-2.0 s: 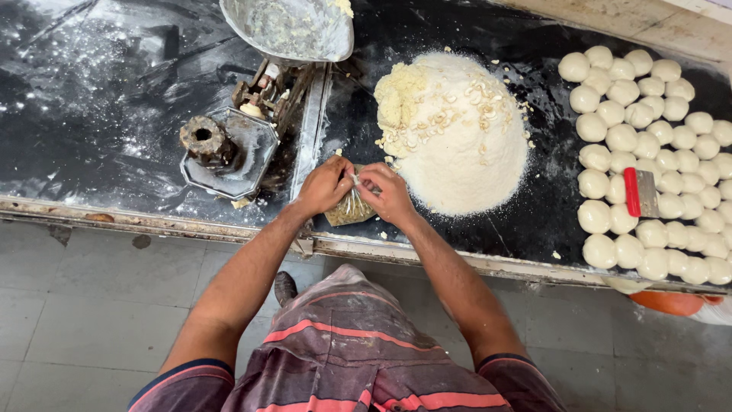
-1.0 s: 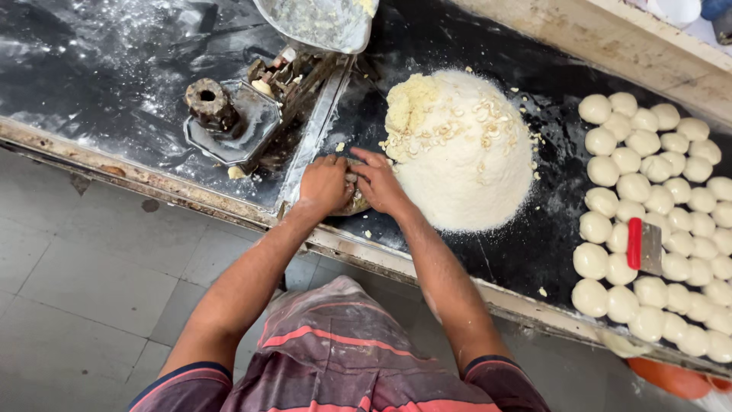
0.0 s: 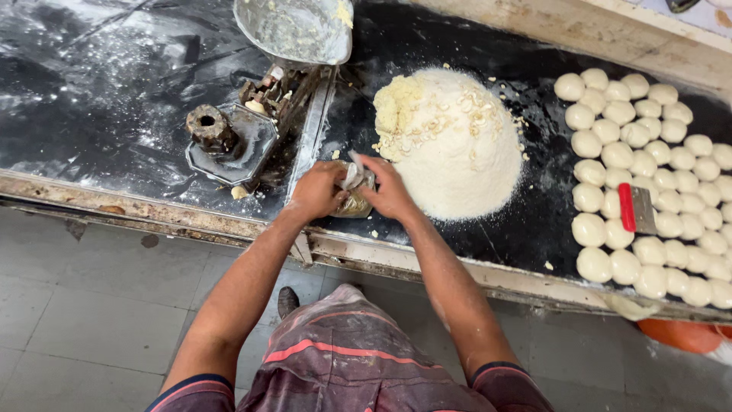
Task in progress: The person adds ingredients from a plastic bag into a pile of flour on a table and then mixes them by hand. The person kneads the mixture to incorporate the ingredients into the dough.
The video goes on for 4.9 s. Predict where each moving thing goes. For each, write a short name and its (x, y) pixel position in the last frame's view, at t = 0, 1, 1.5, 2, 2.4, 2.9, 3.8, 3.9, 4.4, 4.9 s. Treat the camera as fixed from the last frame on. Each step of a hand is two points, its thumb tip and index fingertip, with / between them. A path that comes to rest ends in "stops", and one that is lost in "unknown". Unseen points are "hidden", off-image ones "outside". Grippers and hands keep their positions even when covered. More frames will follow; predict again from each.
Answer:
clear plastic bag of raisins: (353, 196) (342, 202) (345, 180) (348, 180) (353, 187) (354, 196) (348, 186) (348, 183) (351, 188) (340, 194)
handful of golden raisins: hidden hidden hidden hidden hidden hidden hidden hidden (351, 160) (484, 91)
left hand: (344, 191)/(342, 176) (341, 159)/(344, 163) (330, 146)/(329, 150) (321, 153)/(322, 154) (330, 158)/(333, 154) (337, 168)/(339, 166) (338, 160)/(327, 138) (338, 159)/(323, 135) (349, 156)/(331, 136) (449, 91)/(444, 89)
right hand: (364, 188)/(361, 160) (348, 188)/(349, 179) (343, 165)/(336, 162) (342, 176)/(335, 159) (337, 187)/(343, 158) (327, 200)/(333, 182) (341, 165)/(340, 164) (340, 167)/(342, 164) (344, 163)/(336, 154) (476, 76)/(478, 67)

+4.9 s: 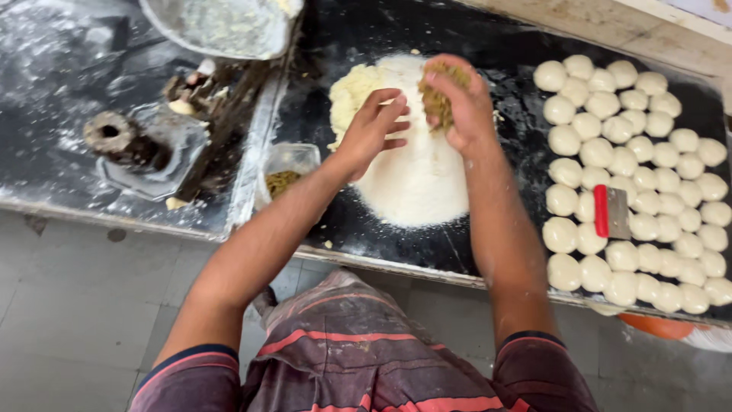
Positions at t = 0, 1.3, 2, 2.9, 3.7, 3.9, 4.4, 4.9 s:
handful of golden raisins: (440, 94) (427, 79) (429, 116) (405, 109) stops
handful of golden raisins: hidden hidden hidden hidden hidden hidden (458, 74) (471, 96)
left hand: (397, 97)/(397, 91) (409, 87)/(418, 71) (416, 94)/(438, 81) (297, 106)/(304, 91) (255, 151)/(258, 143) (249, 152)/(250, 145) (279, 186)/(274, 166) (266, 214)/(296, 186)
right hand: (429, 78)/(431, 67) (424, 82)/(420, 64) (471, 94)/(460, 79) (282, 185)/(276, 179) (280, 196)/(277, 188) (276, 185)/(279, 183) (439, 79)/(438, 69) (471, 99)/(464, 76)

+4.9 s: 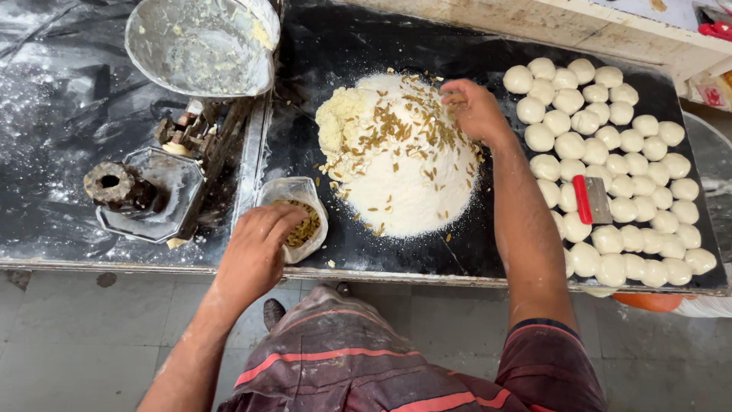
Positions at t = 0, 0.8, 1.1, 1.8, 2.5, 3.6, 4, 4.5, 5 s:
clear plastic bag of raisins: (297, 220) (301, 222) (306, 224) (359, 214) (307, 234) (292, 238) (296, 236) (305, 235) (295, 229)
left hand: (275, 242)/(302, 212) (275, 254)/(270, 220) (284, 246)/(269, 242) (303, 189)/(308, 195) (304, 227)/(300, 205) (279, 219)/(262, 198) (285, 224)/(271, 202) (297, 218)/(289, 209) (280, 225)/(275, 203)
right hand: (453, 110)/(444, 88) (323, 219)/(310, 196) (335, 223)/(333, 216) (352, 178)/(356, 172) (311, 211)/(307, 206) (290, 225)/(290, 220) (297, 221)/(291, 213) (298, 228)/(303, 228) (304, 221)/(301, 220)

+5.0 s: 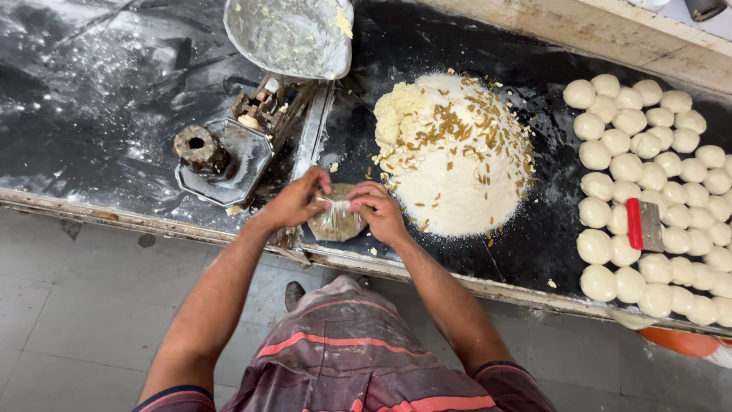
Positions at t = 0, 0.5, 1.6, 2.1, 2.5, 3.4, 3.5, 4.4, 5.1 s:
clear plastic bag of raisins: (337, 215) (349, 215) outside outside outside hidden hidden hidden hidden
left hand: (329, 208)/(328, 186) (369, 242)/(350, 189) outside outside outside unknown
right hand: (351, 207)/(348, 206) (361, 203)/(359, 193) outside outside unknown

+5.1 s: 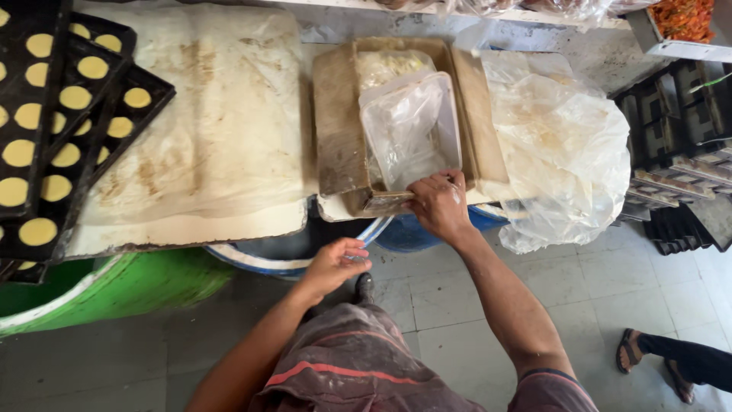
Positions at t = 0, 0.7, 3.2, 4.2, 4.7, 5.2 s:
open cardboard box: (406, 132) (364, 197) hidden hidden hidden hidden
translucent plastic tray: (412, 130) (369, 150) hidden hidden hidden hidden
left hand: (367, 263)/(363, 242) (350, 297)/(342, 252) unknown
right hand: (408, 204)/(412, 193) (383, 274)/(389, 244) unknown

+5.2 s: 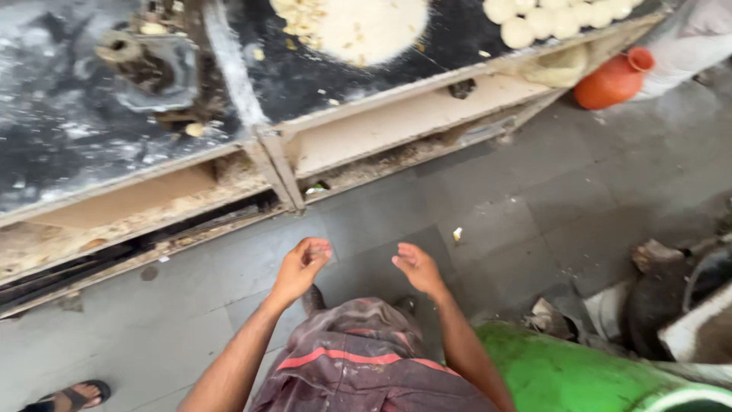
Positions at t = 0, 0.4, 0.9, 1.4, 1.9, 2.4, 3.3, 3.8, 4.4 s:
pile of white flour: (364, 23) (364, 23) (364, 23) (351, 17) outside (345, 19) (346, 30) outside (357, 16)
lump of yellow butter: hidden outside outside outside outside outside (271, 7) outside outside
left hand: (327, 258)/(325, 248) (286, 202)/(286, 191) (278, 17)/(276, 13) outside outside outside outside outside outside
right hand: (394, 260)/(399, 246) (359, 194)/(369, 167) outside outside outside outside outside outside (372, 10)/outside

